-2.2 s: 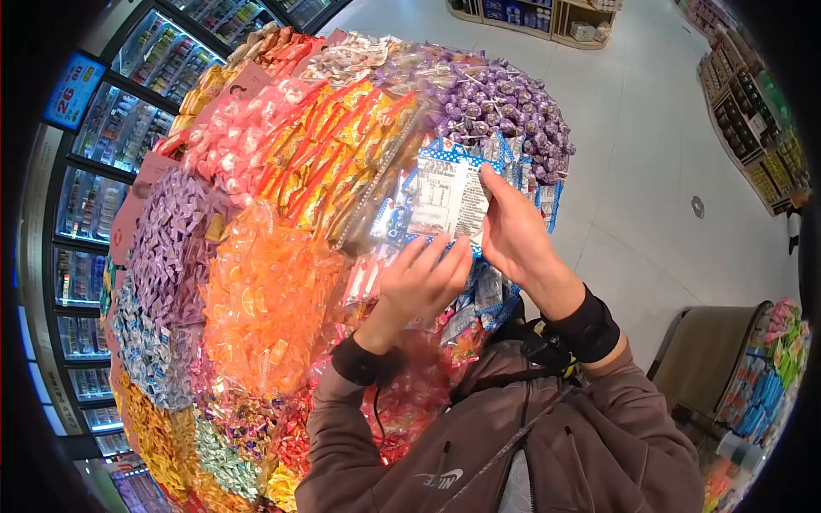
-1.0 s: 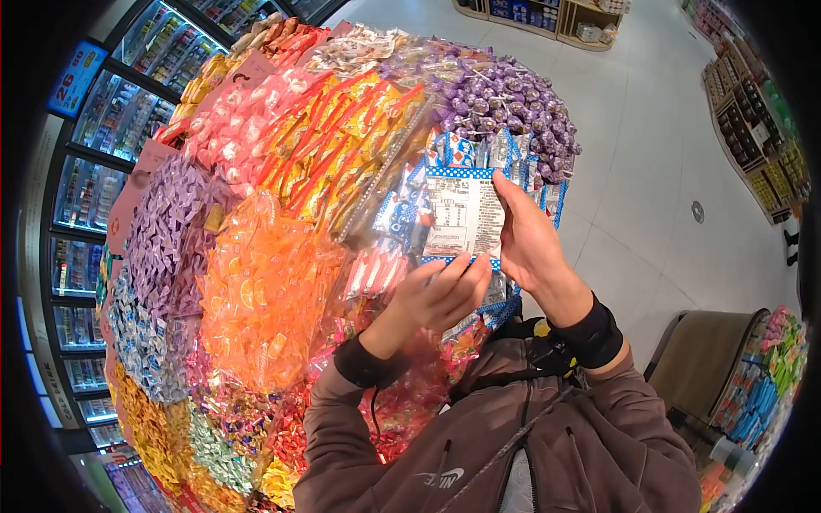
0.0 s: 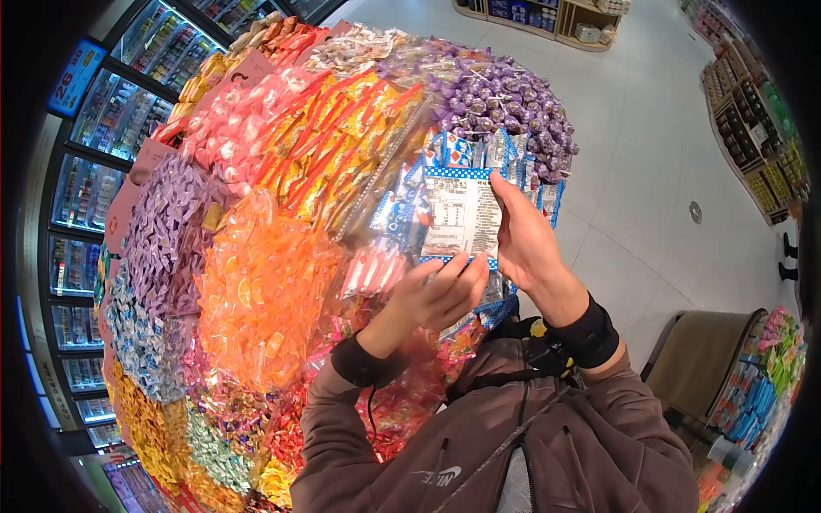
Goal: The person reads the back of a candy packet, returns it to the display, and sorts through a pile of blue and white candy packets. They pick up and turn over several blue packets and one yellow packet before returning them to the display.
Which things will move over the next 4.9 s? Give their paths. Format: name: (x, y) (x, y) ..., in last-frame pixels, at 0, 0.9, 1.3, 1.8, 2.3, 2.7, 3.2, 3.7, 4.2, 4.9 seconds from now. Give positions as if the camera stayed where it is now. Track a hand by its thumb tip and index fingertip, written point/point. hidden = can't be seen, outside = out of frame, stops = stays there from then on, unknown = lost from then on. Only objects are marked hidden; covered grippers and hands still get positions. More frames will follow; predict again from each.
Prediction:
blue and white QQ candy packet: (460, 218) (459, 219) (459, 220) (467, 233) (481, 198) (421, 148) (405, 178) (406, 219) (409, 226) hidden
left hand: (472, 275)/(478, 273) (472, 278)/(477, 274) (471, 278)/(479, 276) (435, 261)/(425, 254) (404, 243)/(394, 228) (419, 219)/(398, 209) (458, 225)/(424, 206) (463, 231)/(435, 211) (454, 233)/(426, 205) (442, 229)/(425, 203)
right hand: (498, 175)/(453, 182) (493, 177)/(451, 184) (493, 177)/(450, 182) (483, 228)/(477, 179) (489, 201)/(485, 188) (432, 147)/(423, 127) (411, 172)/(397, 164) (412, 212)/(392, 209) (421, 218)/(408, 220) (416, 211)/(409, 207)

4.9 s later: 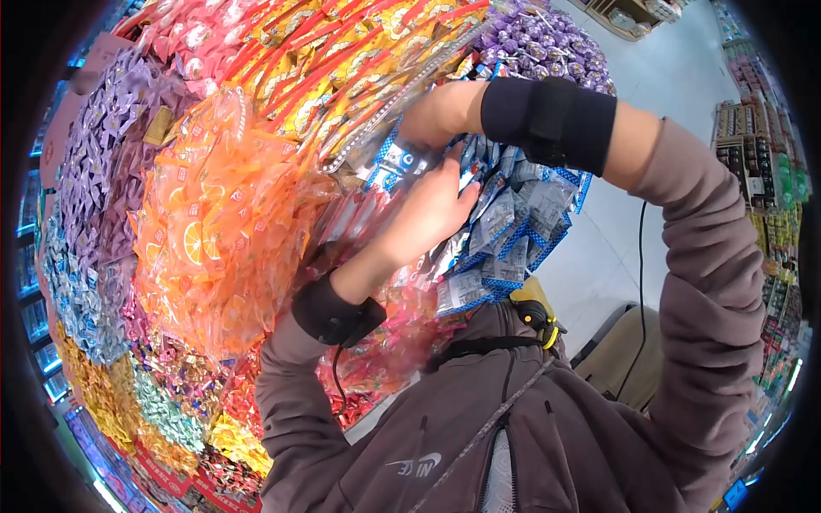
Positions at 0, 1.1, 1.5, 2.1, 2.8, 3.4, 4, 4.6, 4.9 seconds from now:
left hand: (477, 185)/(457, 145) (411, 161)/(408, 153) (454, 104)/(436, 87) (446, 126)/(435, 114) (446, 120)/(445, 84) (474, 130)/(468, 124) (395, 166)/(389, 158) (422, 177)/(420, 163) (426, 171)/(425, 157)
right hand: (435, 148)/(424, 141) (551, 177)/(544, 162) (549, 182)/(542, 171) (543, 184)/(537, 177) (544, 182)/(535, 171) (613, 165)/(606, 152) (494, 159)/(478, 151) (490, 170)/(488, 164) (477, 178)/(476, 175)

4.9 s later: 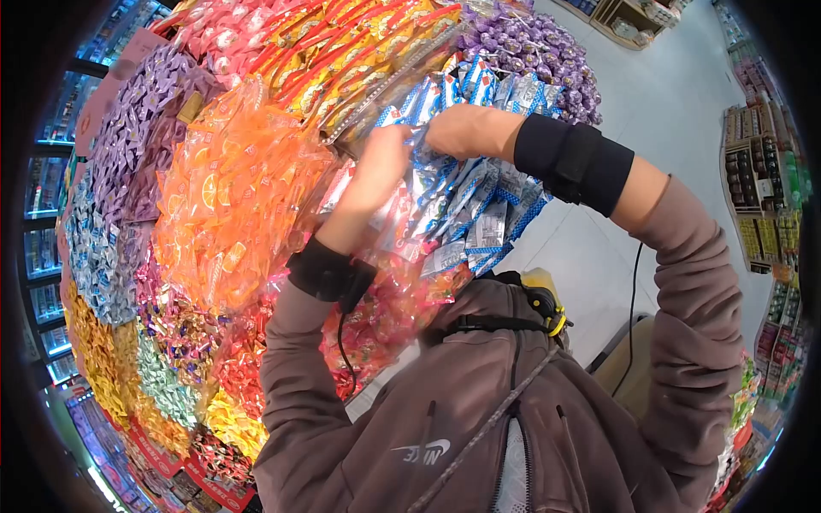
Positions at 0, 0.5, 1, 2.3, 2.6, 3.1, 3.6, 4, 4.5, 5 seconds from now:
blue and white QQ candy packet: hidden hidden hidden (505, 165) (503, 158) (499, 146) (494, 147) (493, 149) (495, 153) (482, 87)
left hand: (410, 147)/(410, 136) (409, 192)/(401, 188) (417, 197)/(413, 191) (486, 119)/(487, 113) (487, 112)/(489, 110) (482, 100)/(481, 99) (472, 99)/(471, 100) (471, 101)/(470, 101) (473, 107)/(472, 103) (460, 99)/(451, 94)
right hand: (454, 150)/(455, 149) (453, 149)/(440, 149) (476, 233)/(470, 205) (496, 193)/(482, 174) (493, 189)/(480, 170) (502, 164)/(479, 161) (517, 154)/(499, 178) (523, 142)/(520, 183) (521, 145)/(522, 186) (514, 72)/(500, 38)

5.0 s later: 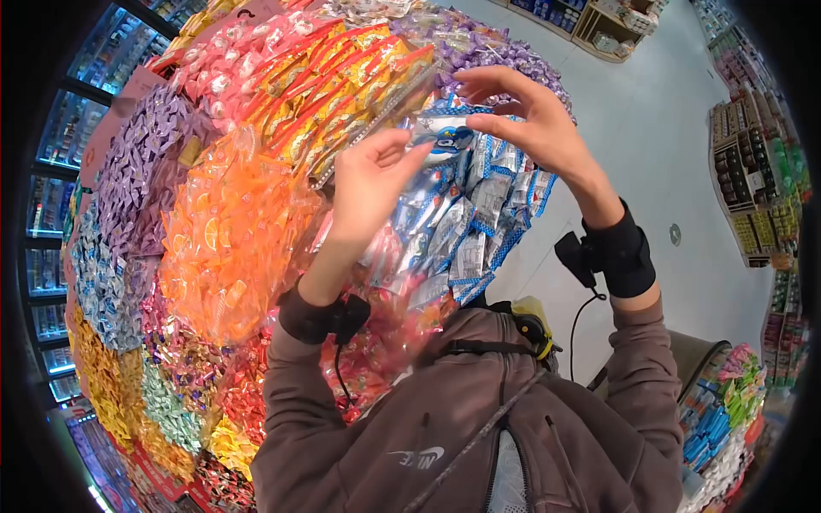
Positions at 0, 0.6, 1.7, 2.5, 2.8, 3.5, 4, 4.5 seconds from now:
blue and white QQ candy packet: (445, 135) (414, 138) (418, 189) hidden hidden hidden hidden hidden
blue and white QQ candy packet: hidden hidden hidden hidden hidden hidden (464, 122) (399, 112)
left hand: (426, 147)/(420, 142) (395, 141)/(393, 140) (469, 223)/(449, 200) (447, 196)/(441, 193) (444, 189)/(428, 190) (444, 179)/(430, 177) (480, 154)/(458, 157) (367, 95)/(370, 106)
right hand: (470, 119)/(457, 86) (417, 140)/(408, 113) (434, 180)/(426, 179) (435, 165)/(422, 153) (515, 125)/(508, 114) (557, 148)/(548, 139) (562, 162)/(554, 152) (548, 153)/(540, 145)

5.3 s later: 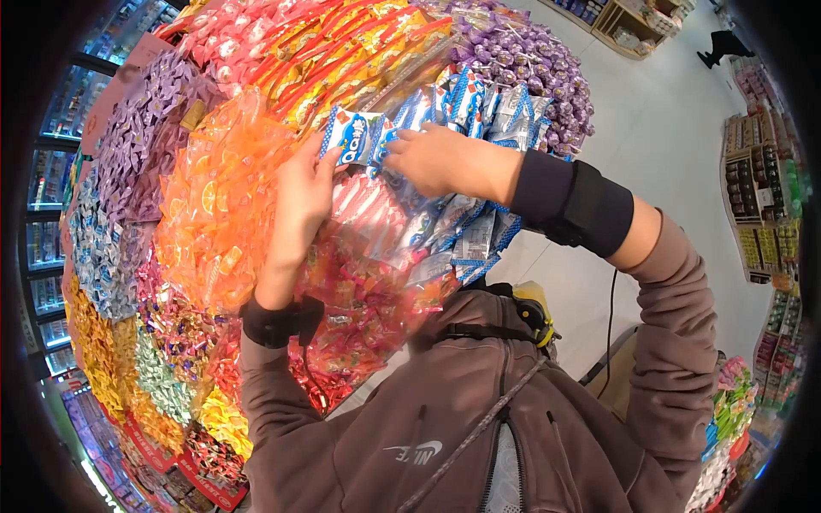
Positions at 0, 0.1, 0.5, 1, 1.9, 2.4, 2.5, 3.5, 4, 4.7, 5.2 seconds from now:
blue and white QQ candy packet: (358, 137) (357, 139) (373, 146) (393, 155) (412, 160) hidden hidden hidden hidden hidden hidden
left hand: (334, 148)/(338, 136) (335, 150)/(340, 138) (350, 154)/(351, 143) (387, 150)/(384, 139) (399, 170)/(394, 162) (400, 182)/(397, 171) (402, 183)/(397, 173) (403, 205)/(399, 201) (399, 213)/(398, 209) (406, 208)/(403, 203) (396, 188)/(382, 192)
right hand: (422, 178)/(398, 166) (410, 180)/(395, 173) (419, 183)/(415, 182) (446, 197)/(427, 195) (442, 198)/(434, 193) (439, 192)/(432, 187) (437, 192)/(432, 188) (429, 238)/(417, 226) (453, 266)/(452, 259) (449, 253)/(449, 244) (453, 257)/(451, 249)

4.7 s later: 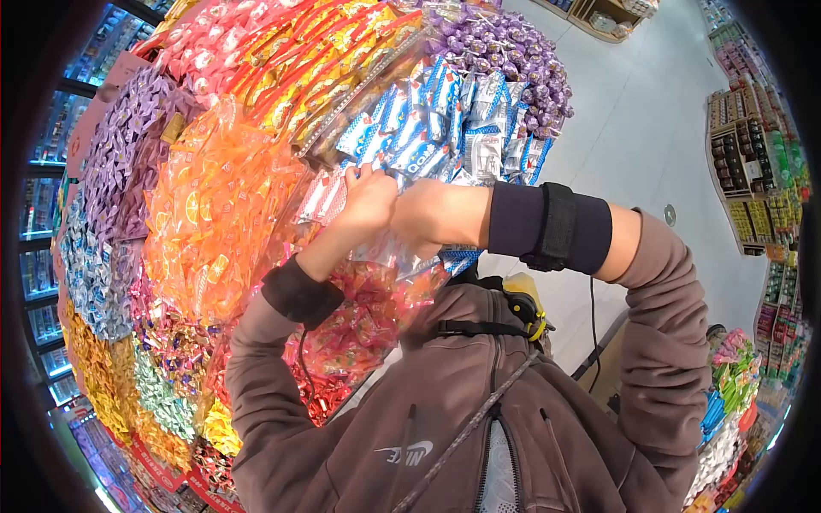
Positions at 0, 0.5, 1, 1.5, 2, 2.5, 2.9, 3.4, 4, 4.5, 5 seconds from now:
blue and white QQ candy packet: hidden (390, 198) (363, 161) (398, 115) (462, 81) (464, 86) (436, 102) (446, 119) (421, 103) stops
left hand: (388, 203)/(385, 199) (375, 183)/(362, 187) (329, 141)/(323, 145) (348, 117)/(341, 109) (384, 226)/(377, 216) (377, 191)/(371, 165) (420, 102)/(425, 104) (419, 111)/(439, 111) (406, 98)/(414, 96) (393, 85)/(401, 84) (448, 179)/(429, 156)
right hand: (434, 244)/(433, 235) (438, 247)/(435, 239) (433, 179)/(428, 169) (418, 122)/(429, 107) (482, 81)/(474, 84) (482, 88)/(475, 90) (456, 97)/(452, 112) (470, 98)/(472, 124) (420, 78)/(423, 73) (429, 84)/(435, 80) (436, 95)/(440, 83)

